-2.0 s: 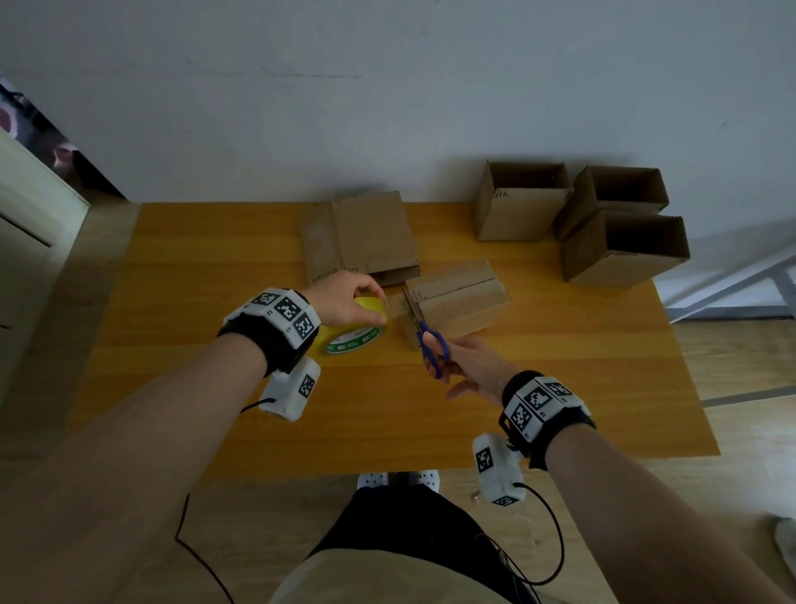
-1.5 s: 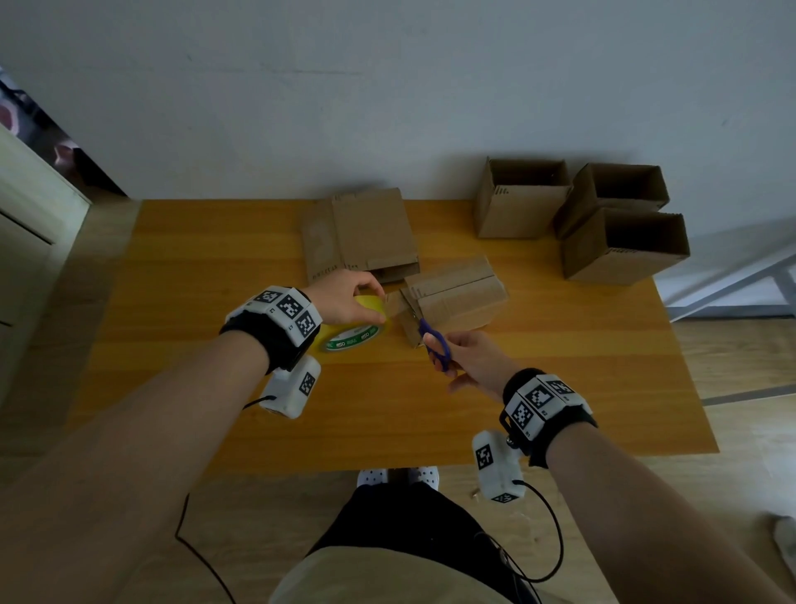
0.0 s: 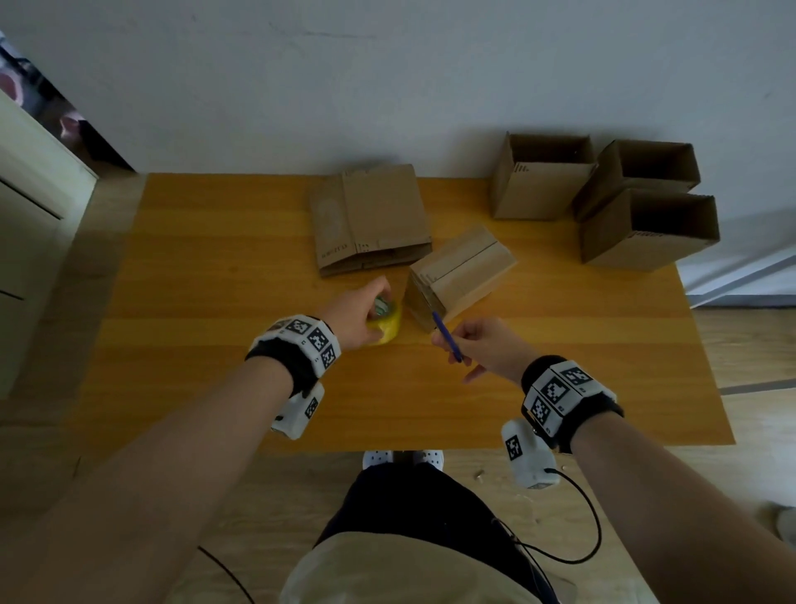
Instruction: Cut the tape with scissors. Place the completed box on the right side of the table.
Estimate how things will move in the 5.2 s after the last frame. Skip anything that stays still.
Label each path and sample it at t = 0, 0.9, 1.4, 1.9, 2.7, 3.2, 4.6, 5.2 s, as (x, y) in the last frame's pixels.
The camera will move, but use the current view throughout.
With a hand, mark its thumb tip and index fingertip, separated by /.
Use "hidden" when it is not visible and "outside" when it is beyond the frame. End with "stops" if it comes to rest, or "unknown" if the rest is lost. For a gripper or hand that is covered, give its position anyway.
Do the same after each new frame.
yellow tape roll: (381, 319) (368, 332) stops
blue-handled scissors: (442, 328) (436, 333) (442, 338) (451, 352) (443, 346) stops
left hand: (384, 336)/(389, 301) (382, 301)/(427, 264) (377, 288)/(431, 264) (394, 274)/(433, 262) (445, 310)/(424, 252) (436, 298)/(418, 230) (443, 276)/(412, 245) (422, 252)/(417, 261)
right hand: (431, 335)/(444, 351) (424, 340)/(442, 361) (426, 341)/(458, 362) (452, 377)/(477, 369) (458, 356)/(461, 358) (450, 351)/(457, 351) (469, 282)/(510, 251) (500, 259)/(498, 274)

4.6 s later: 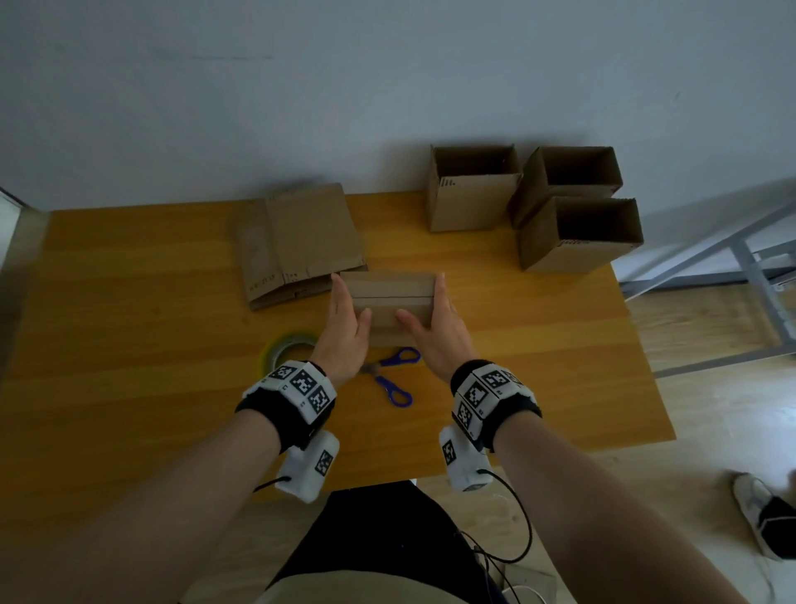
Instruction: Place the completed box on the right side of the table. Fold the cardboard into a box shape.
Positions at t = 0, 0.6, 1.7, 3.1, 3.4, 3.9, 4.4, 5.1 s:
small brown cardboard box: (387, 306) (388, 308) (425, 306) (577, 290) (580, 288) (596, 287) stops
left hand: (370, 306)/(337, 274) (346, 282)/(347, 288) (392, 255)/(392, 277) (569, 292)/(555, 257) (534, 263)/(536, 234) (364, 241)/(365, 239) (249, 257)/(253, 260) (270, 271)/(247, 271)
right hand: (398, 309)/(440, 271) (428, 282)/(431, 296) (462, 321)/(469, 316) (657, 283)/(650, 269) (636, 249)/(630, 232) (463, 221)/(458, 212) (338, 236)/(342, 240) (328, 256)/(355, 220)

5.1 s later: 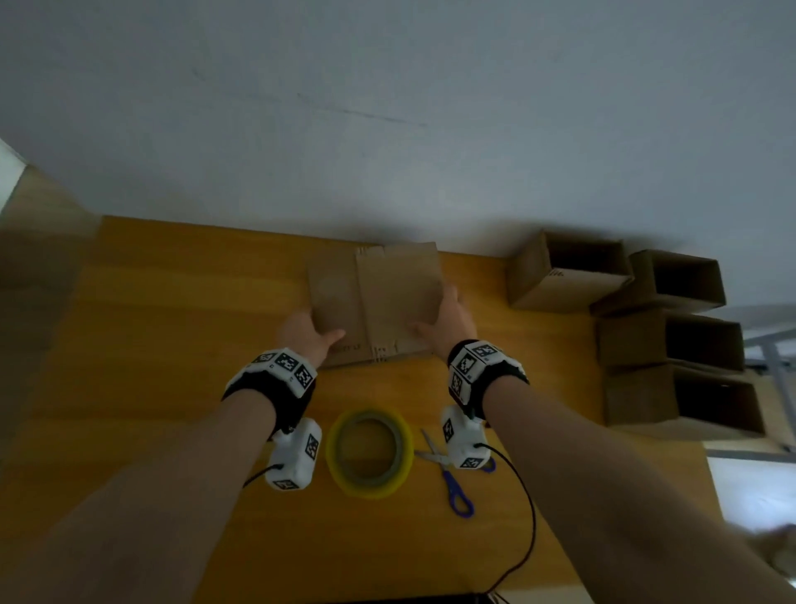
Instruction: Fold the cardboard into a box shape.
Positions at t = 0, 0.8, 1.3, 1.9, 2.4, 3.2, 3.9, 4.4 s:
foldable brown cardboard box: (377, 303) (506, 358) (524, 399) (512, 388) (505, 391) (504, 399) (504, 410) (509, 412)
left hand: (346, 330)/(315, 320) (448, 368)/(429, 377) (467, 403)/(448, 393) (456, 367)/(446, 354) (458, 357)/(448, 365) (474, 373)/(463, 367) (468, 401)/(494, 372) (509, 439)/(499, 391)
right hand: (413, 325)/(443, 287) (560, 377)/(576, 367) (572, 424)/(584, 408) (551, 419)/(563, 405) (558, 423)/(546, 403) (569, 398)/(548, 388) (542, 415)/(546, 385) (549, 408)/(549, 379)

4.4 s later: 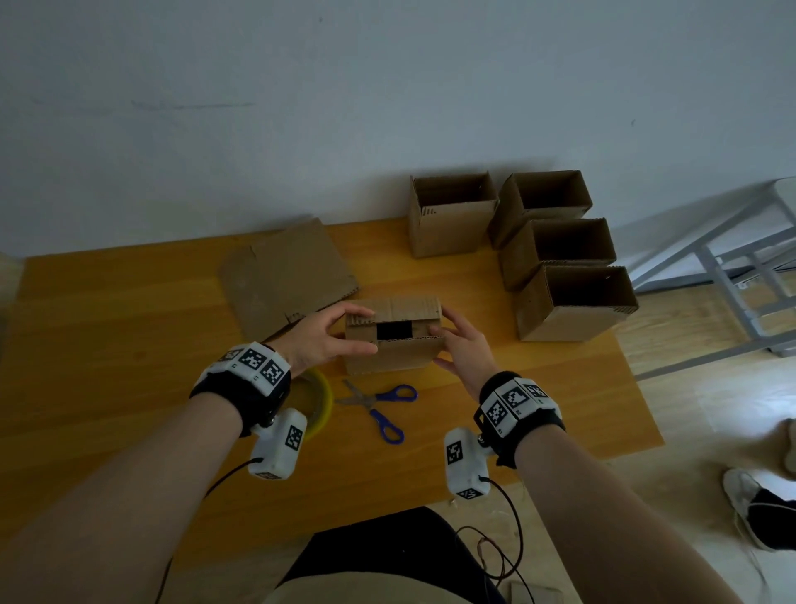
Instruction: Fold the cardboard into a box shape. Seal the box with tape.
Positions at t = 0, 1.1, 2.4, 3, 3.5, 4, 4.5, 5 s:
yellow tape roll: (301, 403) (301, 403) (285, 337) (343, 309) (351, 301) (361, 305) (378, 296) (360, 287)
left hand: (379, 349)/(377, 316) (343, 389)/(328, 358) (317, 328)/(325, 306) (388, 299)/(395, 289) (395, 272)/(398, 276) (410, 282)/(411, 287) (403, 313)/(395, 271) (337, 292)/(323, 264)
right hand: (435, 325)/(436, 303) (397, 354)/(386, 320) (386, 346)/(380, 315) (388, 297)/(385, 306) (432, 295)/(427, 302) (396, 294)/(397, 304) (412, 298)/(411, 311) (410, 296)/(411, 305)

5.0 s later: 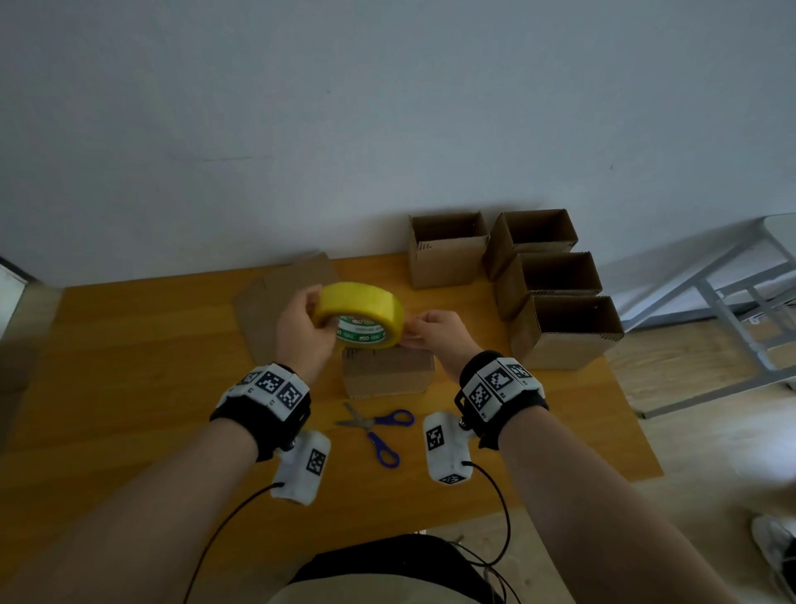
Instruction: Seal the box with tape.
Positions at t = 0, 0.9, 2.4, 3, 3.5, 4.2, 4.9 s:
yellow tape roll: (359, 314) (354, 317) (364, 320) (368, 320) (369, 321) (373, 322) (305, 328)
left hand: (337, 317)/(325, 291) (331, 319)/(329, 315) (344, 324)/(341, 324) (348, 325)/(343, 321) (351, 328)/(345, 321) (354, 326)/(357, 333) (282, 332)/(272, 308)
right hand: (404, 321)/(405, 329) (412, 331)/(412, 338) (453, 339)/(447, 342) (437, 340)/(435, 356) (438, 371)/(440, 360) (396, 376)/(417, 316) (396, 378)/(414, 316)

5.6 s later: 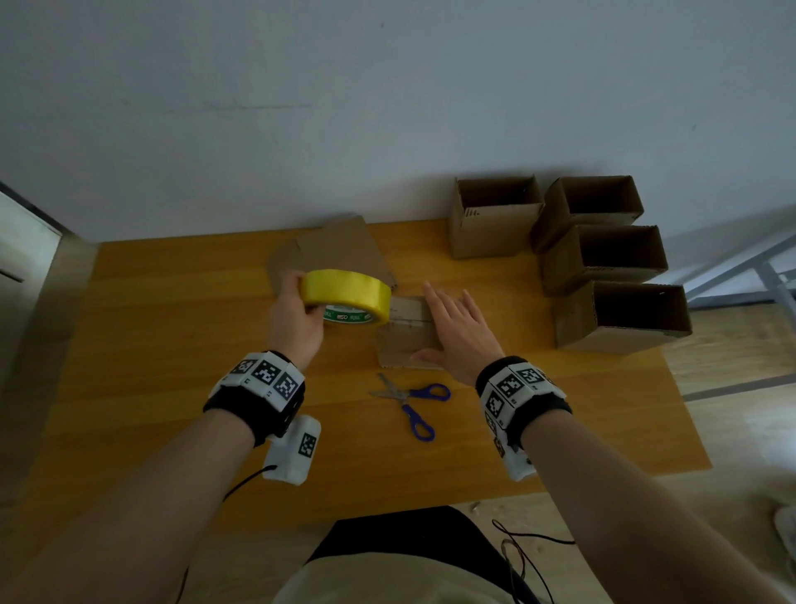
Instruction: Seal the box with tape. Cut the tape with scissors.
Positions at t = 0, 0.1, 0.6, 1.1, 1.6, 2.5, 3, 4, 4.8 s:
yellow tape roll: (345, 298) (340, 296) (336, 293) (323, 304) (328, 314) (327, 341) (330, 350) (334, 363) (328, 368)
left hand: (319, 302)/(310, 280) (314, 301)/(305, 279) (305, 298)/(299, 273) (298, 310)/(291, 287) (307, 319)/(298, 297) (345, 336)/(333, 324) (348, 363)/(330, 352) (358, 348)/(341, 350) (358, 352)/(362, 332)
right hand: (408, 355)/(426, 279) (405, 353)/(423, 278) (410, 349)/(423, 284) (416, 347)/(427, 283) (416, 348)/(428, 284) (383, 348)/(370, 298) (391, 348)/(384, 294) (417, 417)/(434, 385) (424, 427)/(428, 423)

